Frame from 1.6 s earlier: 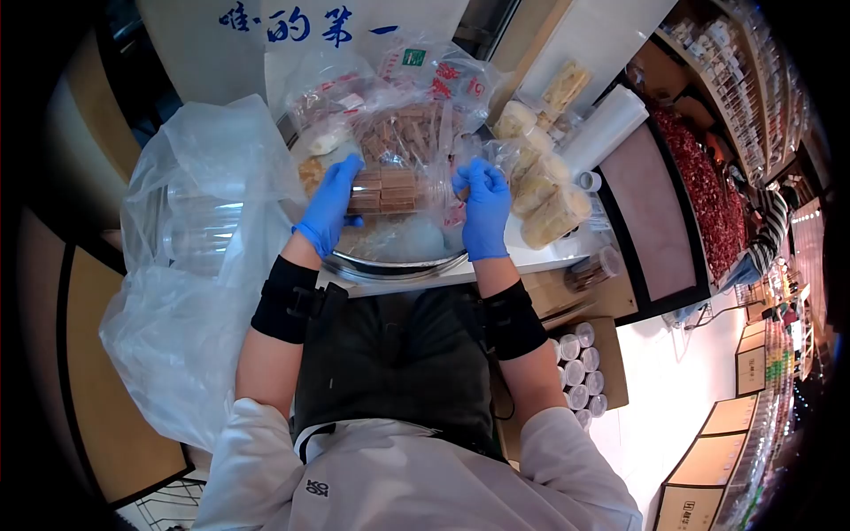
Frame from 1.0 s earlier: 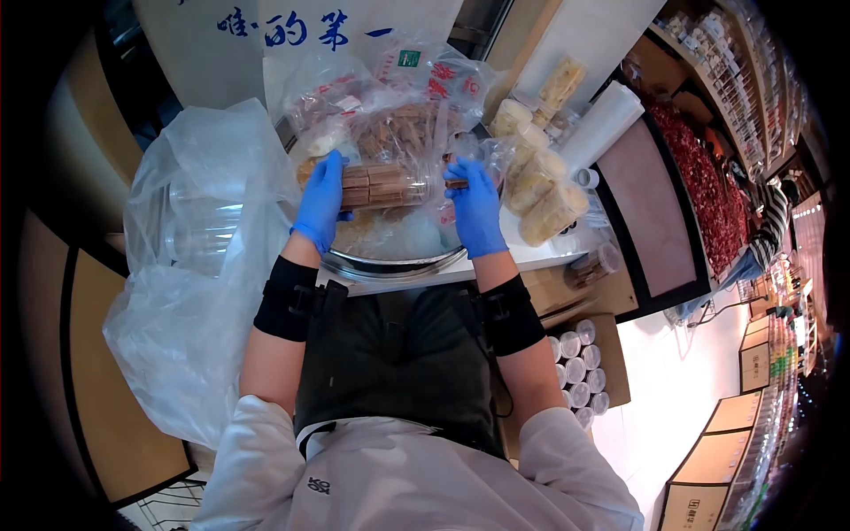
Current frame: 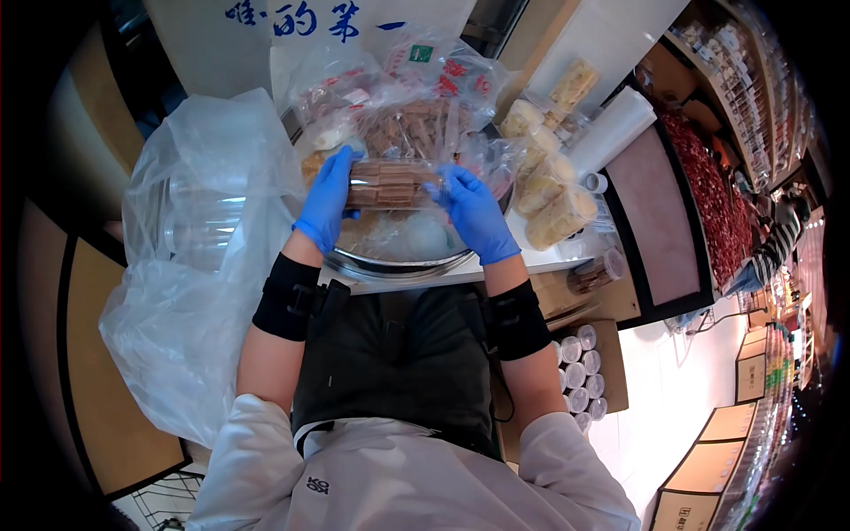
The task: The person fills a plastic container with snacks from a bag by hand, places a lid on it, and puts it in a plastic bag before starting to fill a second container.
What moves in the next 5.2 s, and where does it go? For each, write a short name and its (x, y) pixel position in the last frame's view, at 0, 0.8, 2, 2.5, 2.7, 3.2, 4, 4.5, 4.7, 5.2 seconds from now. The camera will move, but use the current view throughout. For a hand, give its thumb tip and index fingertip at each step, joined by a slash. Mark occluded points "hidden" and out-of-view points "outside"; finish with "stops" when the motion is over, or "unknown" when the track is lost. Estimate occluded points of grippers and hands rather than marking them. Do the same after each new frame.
clear plastic jar: (392, 185) (391, 185) (376, 176) (365, 191) (374, 182) (360, 169) (350, 161) (359, 160) (349, 160) (373, 167)
left hand: (348, 146)/(361, 156) (343, 144)/(358, 155) (321, 132)/(353, 126) (343, 136)/(375, 146) (328, 142)/(347, 149) (325, 144)/(343, 144) (305, 148)/(310, 137) (317, 143)/(327, 137) (316, 146)/(327, 142) (314, 138)/(332, 145)
right hand: (453, 172)/(440, 166) (452, 176)/(444, 163) (460, 149)/(457, 147) (440, 165)/(440, 168) (428, 169)/(431, 177) (430, 175)/(432, 174) (437, 166)/(440, 164) (456, 155)/(464, 153) (460, 151)/(466, 145) (461, 162)/(456, 155)

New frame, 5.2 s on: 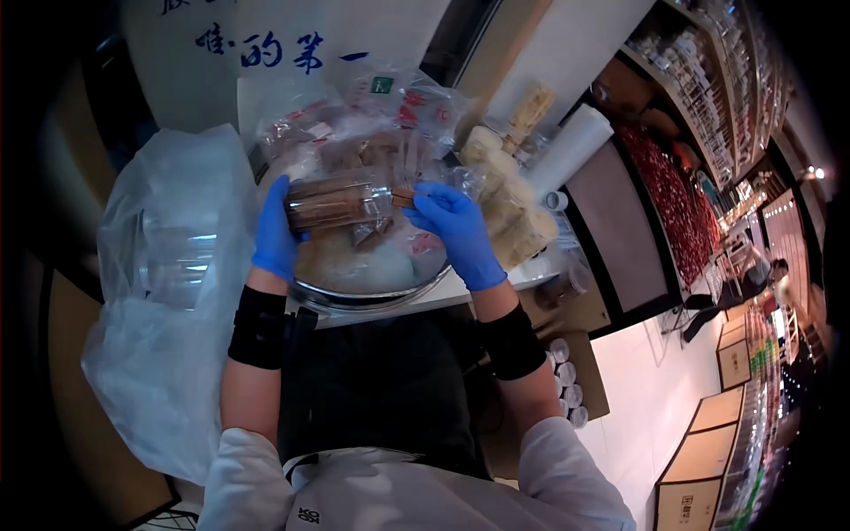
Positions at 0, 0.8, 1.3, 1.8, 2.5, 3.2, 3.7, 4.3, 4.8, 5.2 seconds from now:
clear plastic jar: (339, 202) (343, 214) (345, 219) (345, 221) (349, 225) (343, 219) (344, 218) (347, 220) (344, 223) (344, 208)
brown snack sticks: (401, 198) (369, 217) (374, 227) (369, 230) (376, 238) (402, 227) (385, 217) (378, 221) hidden hidden
left hand: (282, 175)/(299, 182) (294, 176)/(310, 186) (298, 178)/(314, 187) (301, 180)/(318, 189) (306, 182)/(322, 191) (295, 179)/(319, 182) (297, 177)/(320, 184) (298, 179)/(324, 186) (304, 180)/(327, 190) (295, 176)/(317, 184)
right hand: (423, 195)/(418, 187) (408, 196)/(389, 192) (400, 211)/(384, 201) (392, 220)/(379, 207) (390, 254)/(376, 223) (408, 228)/(411, 214) (406, 215)/(401, 201) (390, 225)/(393, 207) (388, 236)/(379, 213) (436, 202)/(432, 185)

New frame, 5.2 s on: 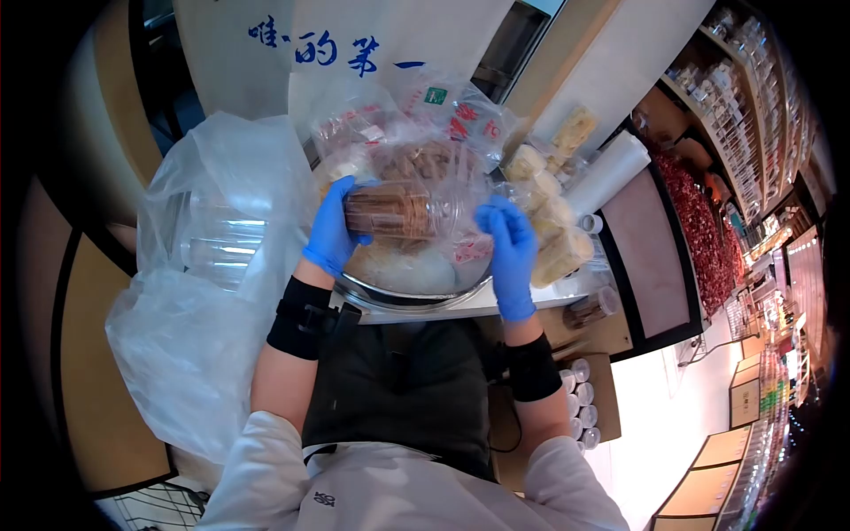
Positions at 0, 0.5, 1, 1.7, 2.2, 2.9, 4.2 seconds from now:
clear plastic jar: (398, 211) (399, 196) (376, 178) (394, 200) (401, 213) (418, 226) (404, 196)
brown snack sticks: hidden hidden hidden (474, 180) (421, 208) hidden hidden
left hand: (354, 175)/(375, 185) (348, 165)/(361, 176) (341, 172)/(367, 171) (345, 178)/(361, 181) (357, 180)/(372, 184) (368, 190)/(387, 180) (355, 183)/(358, 167)
right hand: (487, 214)/(484, 198) (449, 213)/(449, 206) (446, 215)/(447, 211) (495, 182)/(499, 174) (437, 206)/(432, 194) (451, 192)/(441, 189) (431, 202)/(432, 182)

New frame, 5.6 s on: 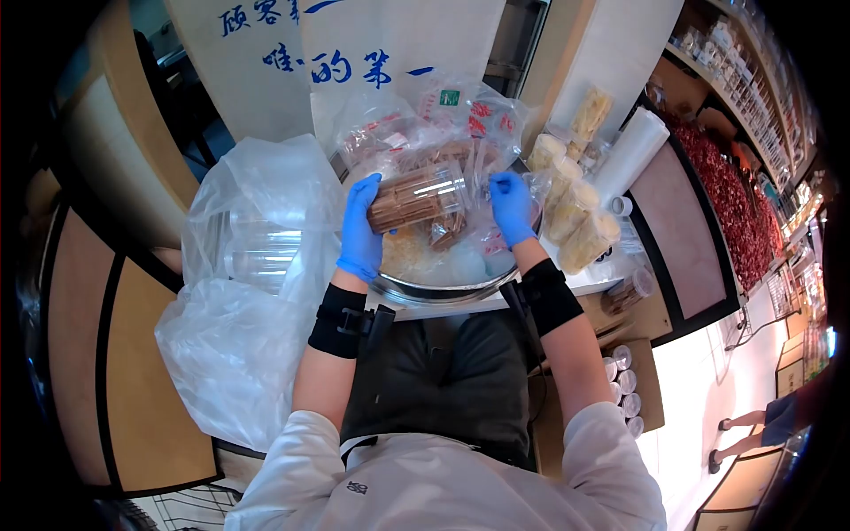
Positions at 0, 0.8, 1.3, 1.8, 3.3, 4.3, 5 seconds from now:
clear plastic jar: (417, 198) (422, 205) (422, 208) (425, 210) (413, 197) (435, 227) (420, 200)
brown snack sticks: (489, 196) (455, 189) (452, 196) (453, 201) hidden hidden hidden
left hand: (370, 185)/(378, 175) (379, 188)/(386, 177) (381, 187)/(391, 180) (380, 186)/(393, 181) (367, 187)/(383, 176) (406, 193)/(416, 196) (376, 182)/(388, 185)
right hand: (486, 182)/(494, 177) (472, 191)/(467, 186) (471, 192)/(466, 184) (477, 213)/(458, 201) (477, 190)/(474, 177) (477, 191)/(479, 185) (509, 172)/(509, 170)

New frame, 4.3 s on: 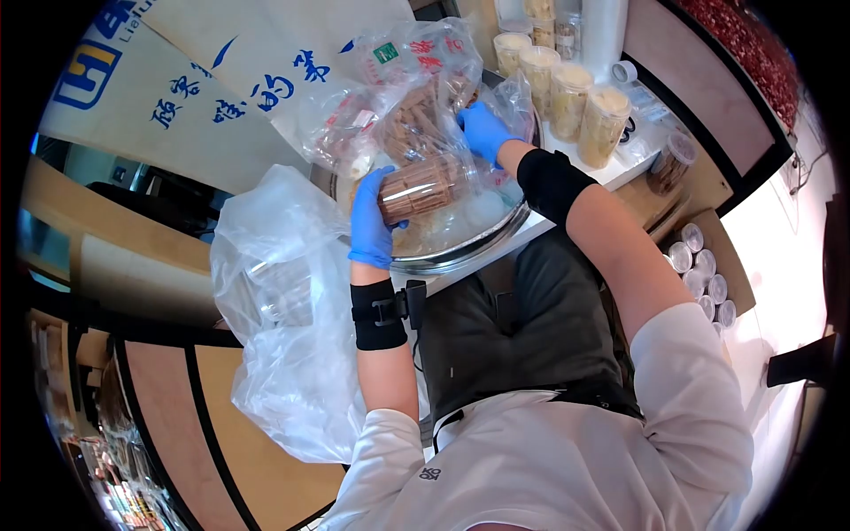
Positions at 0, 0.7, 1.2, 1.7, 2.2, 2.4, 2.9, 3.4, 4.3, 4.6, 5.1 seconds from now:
clear plastic jar: (425, 187) (397, 169) (397, 174) (398, 176) (409, 179) (408, 182) (405, 181) (405, 178) (408, 182) stops
brown snack sticks: hidden (469, 126) (422, 145) (421, 153) (429, 160) (432, 163) (440, 170) (436, 171) (431, 158) stops
left hand: (375, 171)/(392, 167) (345, 176)/(361, 171) (344, 179)/(355, 171) (347, 179)/(359, 173) (354, 175)/(370, 174) (355, 174)/(370, 174) (352, 177)/(364, 172) (350, 176)/(363, 171) (354, 176)/(369, 173) stops
right hand: (460, 125)/(460, 118) (467, 95)/(467, 92) (442, 132)/(434, 135) (441, 139)/(425, 140) (450, 144)/(429, 147) (450, 142)/(424, 147) (438, 137)/(427, 164) (448, 132)/(440, 162) (449, 145)/(431, 151) (451, 148)/(432, 150) (446, 153)/(431, 151)

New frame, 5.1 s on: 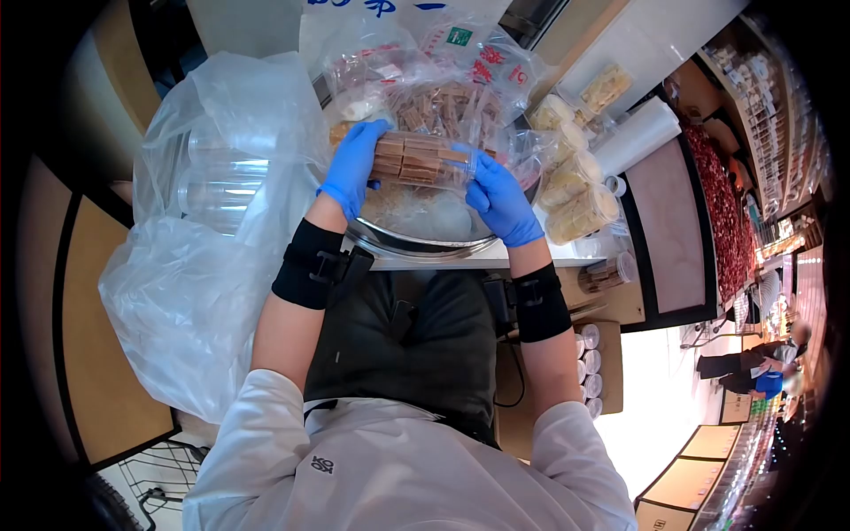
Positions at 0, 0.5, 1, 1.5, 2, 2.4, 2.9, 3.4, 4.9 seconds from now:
clear plastic jar: (420, 161) (420, 159) (422, 150) (368, 97) (396, 100) (427, 133) (431, 140) stops
brown snack sticks: hidden hidden hidden hidden hidden (507, 108) (477, 132) (471, 136) hidden
left hand: (381, 118)/(390, 126) (378, 115)/(391, 128) (372, 113)/(390, 122) (343, 105)/(394, 105) (357, 114)/(398, 111) (386, 110)/(405, 126) (392, 115)/(407, 126) (397, 118)/(401, 123) (404, 124)/(398, 125)
right hand: (474, 157)/(457, 145) (475, 154)/(464, 149) (499, 149)/(479, 142) (475, 157)/(472, 142) (493, 150)/(496, 144) (537, 113)/(527, 109) (499, 133)/(497, 130) (489, 140)/(484, 124) (473, 143)/(476, 117)

